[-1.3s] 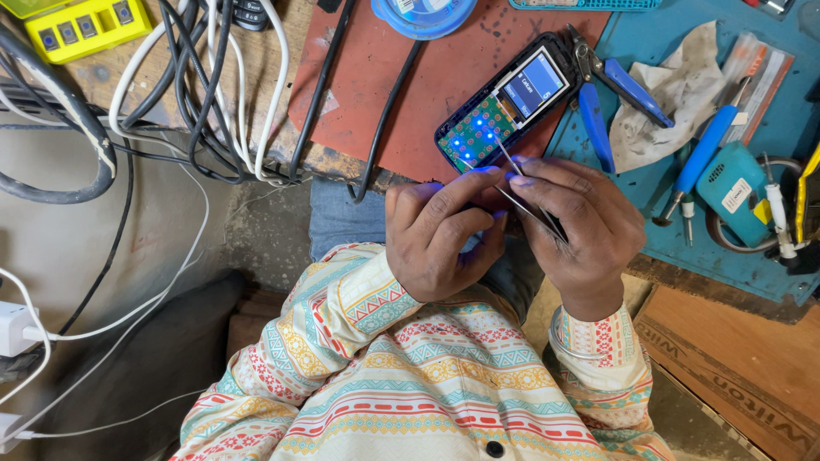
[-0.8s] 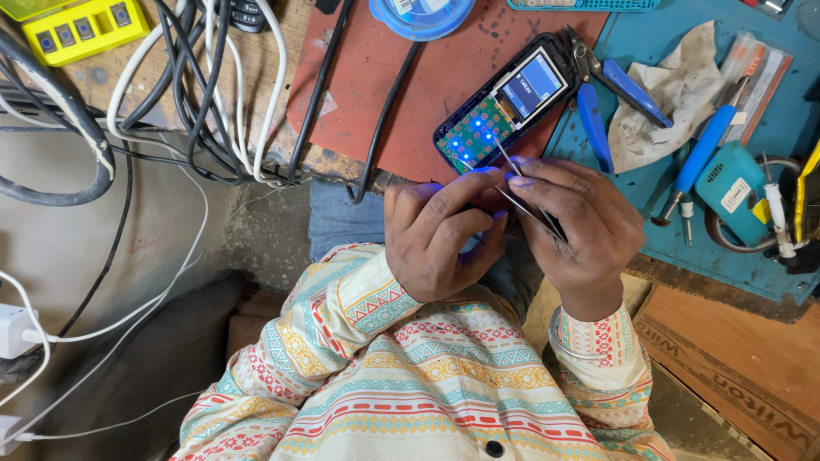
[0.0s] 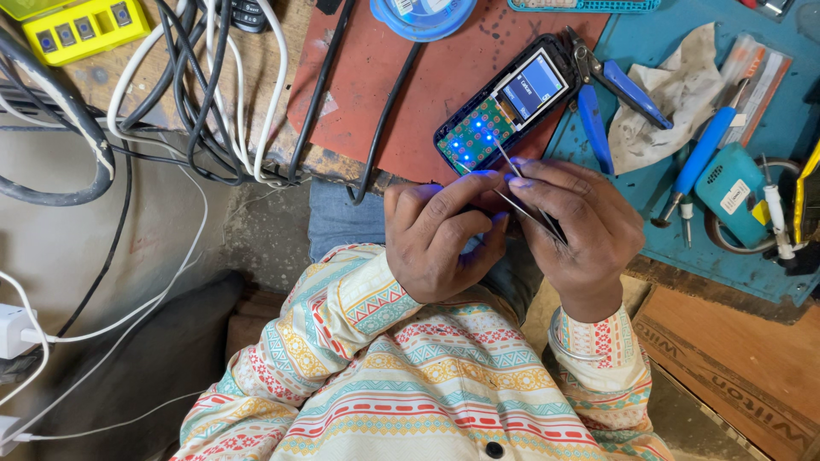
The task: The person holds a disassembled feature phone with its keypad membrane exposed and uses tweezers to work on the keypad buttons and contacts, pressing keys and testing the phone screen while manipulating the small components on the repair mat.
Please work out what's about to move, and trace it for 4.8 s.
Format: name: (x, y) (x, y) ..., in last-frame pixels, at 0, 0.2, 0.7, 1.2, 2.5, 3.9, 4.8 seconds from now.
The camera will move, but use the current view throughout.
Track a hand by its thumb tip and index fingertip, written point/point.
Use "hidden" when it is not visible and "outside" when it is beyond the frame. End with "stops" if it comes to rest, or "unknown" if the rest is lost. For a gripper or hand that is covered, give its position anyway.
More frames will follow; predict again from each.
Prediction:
opened black feature phone with exposed keypad board: (505, 106) (505, 106) (504, 109) (506, 109) (507, 107) hidden (481, 118)
curved metal tweezers: (525, 192) (526, 192) (540, 202) (535, 203) (521, 178) (520, 181) (473, 204)
left hand: (498, 209)/(485, 218) (496, 211)/(483, 218) (473, 185)/(443, 156) (469, 183)/(441, 157) (472, 191)/(446, 164) unknown
right hand: (516, 189)/(524, 179) (518, 190)/(524, 180) (528, 203)/(554, 186) (532, 199)/(542, 186) (509, 169)/(521, 154) (507, 179)/(521, 165) (459, 237)/(478, 214)

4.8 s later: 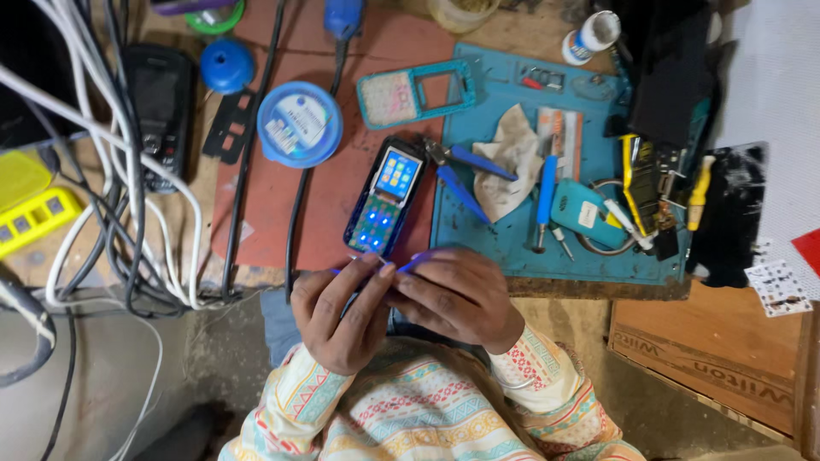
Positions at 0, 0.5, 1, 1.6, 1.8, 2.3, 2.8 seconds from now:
curved metal tweezers: (400, 270) (420, 259) (427, 272) (393, 276) (393, 276) (415, 273) (434, 254)
left hand: (382, 283)/(385, 267) (392, 266)/(345, 240) (405, 281)/(414, 266) (373, 277)/(377, 270) (375, 278)/(378, 271) (409, 290)/(409, 272) (370, 263)/(354, 253)
right hand: (396, 302)/(402, 278) (409, 262)/(425, 245) (422, 280)/(431, 267) (392, 304)/(399, 284) (392, 304)/(399, 284) (417, 289)/(421, 281) (433, 248)/(437, 237)

